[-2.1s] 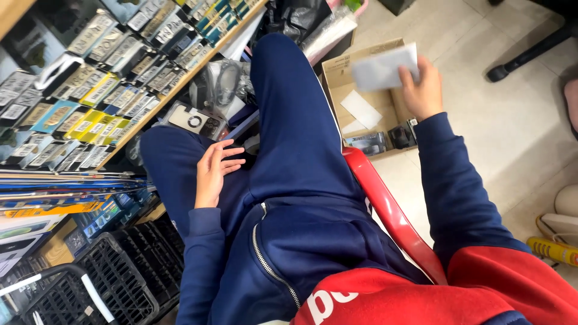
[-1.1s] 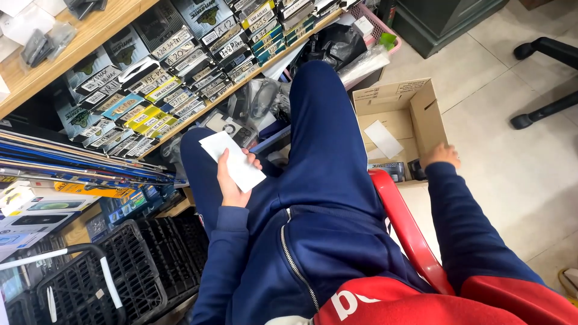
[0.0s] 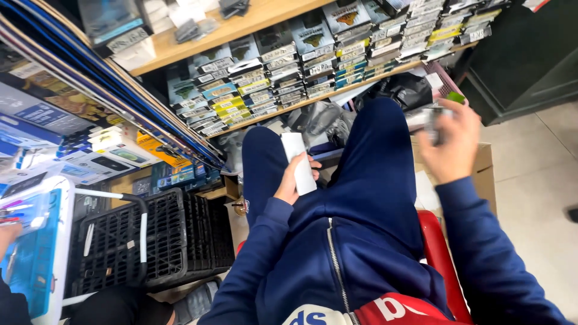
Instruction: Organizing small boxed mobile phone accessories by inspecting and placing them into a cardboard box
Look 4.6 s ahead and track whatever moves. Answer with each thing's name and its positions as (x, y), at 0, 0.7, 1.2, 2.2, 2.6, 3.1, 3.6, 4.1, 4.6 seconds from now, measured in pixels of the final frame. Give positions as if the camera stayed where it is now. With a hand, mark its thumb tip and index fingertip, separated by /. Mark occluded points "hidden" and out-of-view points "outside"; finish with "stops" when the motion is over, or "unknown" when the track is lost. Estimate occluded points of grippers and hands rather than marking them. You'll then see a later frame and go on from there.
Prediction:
stack of white screen protector sleeves: (298, 162) (294, 165) (268, 160) (262, 166) (262, 166) (265, 161) (275, 155) (279, 153) (280, 160)
screen protector box with gold emblem: (433, 125) (306, 171) (313, 160) (322, 167) stops
left hand: (304, 153)/(313, 160) (297, 151)/(308, 155) (264, 151)/(280, 149) (254, 162)/(268, 151) (253, 161)/(269, 152) (261, 155)/(274, 147) (290, 151)/(296, 147) (295, 153)/(293, 139) (285, 151)/(294, 142)
right hand: (425, 135)/(432, 137) (298, 193)/(296, 152) (309, 170)/(305, 145) (305, 177)/(292, 156) (300, 181)/(294, 156) (304, 182)/(299, 146) stops

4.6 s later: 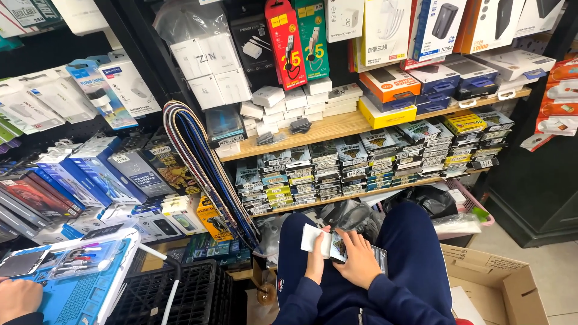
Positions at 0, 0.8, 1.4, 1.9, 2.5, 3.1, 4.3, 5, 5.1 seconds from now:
stack of white screen protector sleeves: (316, 241) (317, 240) (327, 244) (329, 238) hidden hidden hidden hidden hidden
left hand: (321, 234)/(330, 227) (320, 234)/(305, 218) (325, 235)/(332, 224) (324, 239)/(322, 221) (332, 236)/(330, 219) (333, 239)/(336, 220) (332, 239)/(335, 220) (330, 239)/(335, 223) (332, 239)/(337, 227)

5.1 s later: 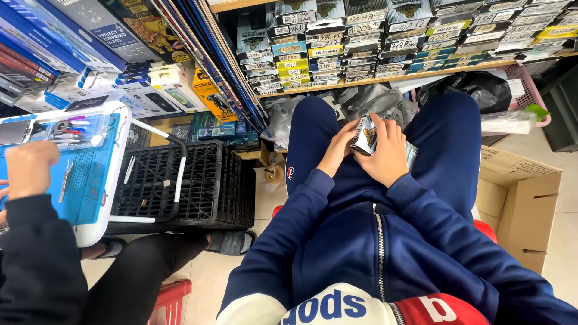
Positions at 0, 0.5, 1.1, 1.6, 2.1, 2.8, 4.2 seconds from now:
screen protector box with gold emblem: (381, 144) (382, 144) (382, 144) (378, 139) (377, 130) (487, 218) hidden
left hand: (355, 131)/(362, 117) (355, 130)/(362, 120) (350, 128)/(360, 120) (363, 133)/(359, 121) (349, 130)/(349, 118) (355, 127)/(365, 128) (291, 85)/(290, 75)
right hand: (358, 151)/(371, 115) (358, 152)/(371, 116) (358, 153)/(371, 116) (352, 155)/(370, 114) (409, 121)/(409, 119) (516, 216)/(526, 221) (502, 187)/(495, 182)

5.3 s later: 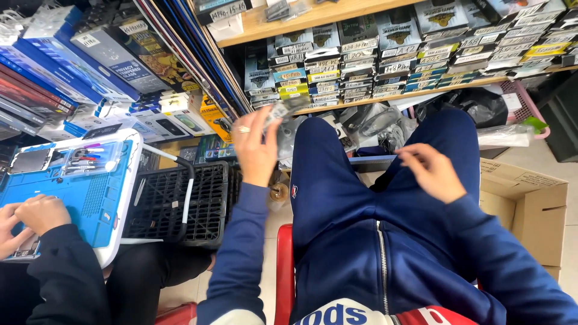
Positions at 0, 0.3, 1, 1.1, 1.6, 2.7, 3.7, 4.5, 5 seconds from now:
dark anti-static screen protector box: (282, 110) (381, 128) (390, 133) (389, 132) (387, 131) (381, 134) (391, 126) (397, 131) (395, 130)
left hand: (279, 120)/(272, 108) (349, 128)/(342, 122) (356, 143)/(354, 142) (354, 143)/(353, 142) (355, 144)/(353, 145) (343, 140)/(345, 146) (363, 148)/(365, 147) (362, 148)/(353, 141) (360, 149)/(351, 141)
right hand: (403, 154)/(396, 150) (388, 134)/(372, 135) (397, 137)/(391, 138) (397, 136)/(391, 137) (396, 135)/(390, 135) (391, 136)/(386, 137) (369, 145)/(384, 134) (369, 144)/(371, 145) (367, 144)/(369, 146)

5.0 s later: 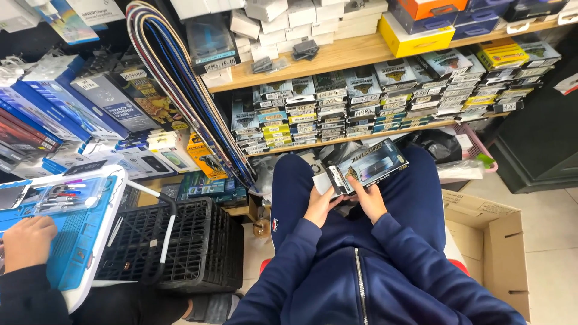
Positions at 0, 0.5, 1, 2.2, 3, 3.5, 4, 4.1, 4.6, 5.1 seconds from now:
dark anti-static screen protector box: (370, 165) (370, 169) (368, 168) (377, 164) (386, 167) (386, 163) (445, 139) (474, 146) (503, 282) (502, 290)
fanned stack of white sleeves: (322, 183) (323, 185) (322, 184) (326, 177) (321, 181) (319, 190) (327, 183) (330, 186) (335, 193) (340, 194)
left hand: (340, 182)/(331, 176) (340, 182)/(331, 177) (336, 182)/(327, 175) (335, 177)/(322, 175) (310, 170)/(310, 169) (313, 175)/(326, 172) (321, 171)/(325, 171) (324, 174)/(329, 173) (343, 186)/(336, 180) (357, 185)/(338, 181)
right hand: (346, 178)/(348, 180) (347, 180)/(352, 178) (346, 180)/(351, 178) (365, 170)/(360, 177) (380, 167)/(362, 172) (379, 168)/(360, 174) (420, 159)/(435, 151) (447, 168)/(464, 163) (513, 282)/(527, 279) (493, 294)/(505, 281)

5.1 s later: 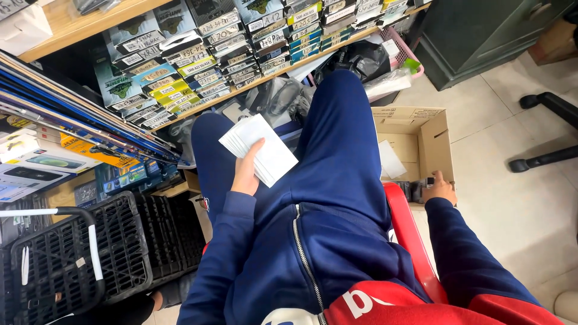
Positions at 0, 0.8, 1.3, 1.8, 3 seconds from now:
dark anti-static screen protector box: (430, 184) (419, 195) stops
fanned stack of white sleeves: (258, 150) (258, 150) (261, 154) (273, 170) (273, 178)
single white screen protector sleeve: hidden hidden (291, 129) (279, 133) (280, 147)
left hand: (271, 135)/(255, 133) (268, 131)/(254, 130) (263, 135)/(249, 130) (260, 135)/(269, 132) (281, 144)/(279, 146)
right hand: (424, 188)/(432, 175) (281, 108)/(280, 103) (298, 108)/(298, 100) (291, 111)/(291, 107) (290, 108)/(292, 118)

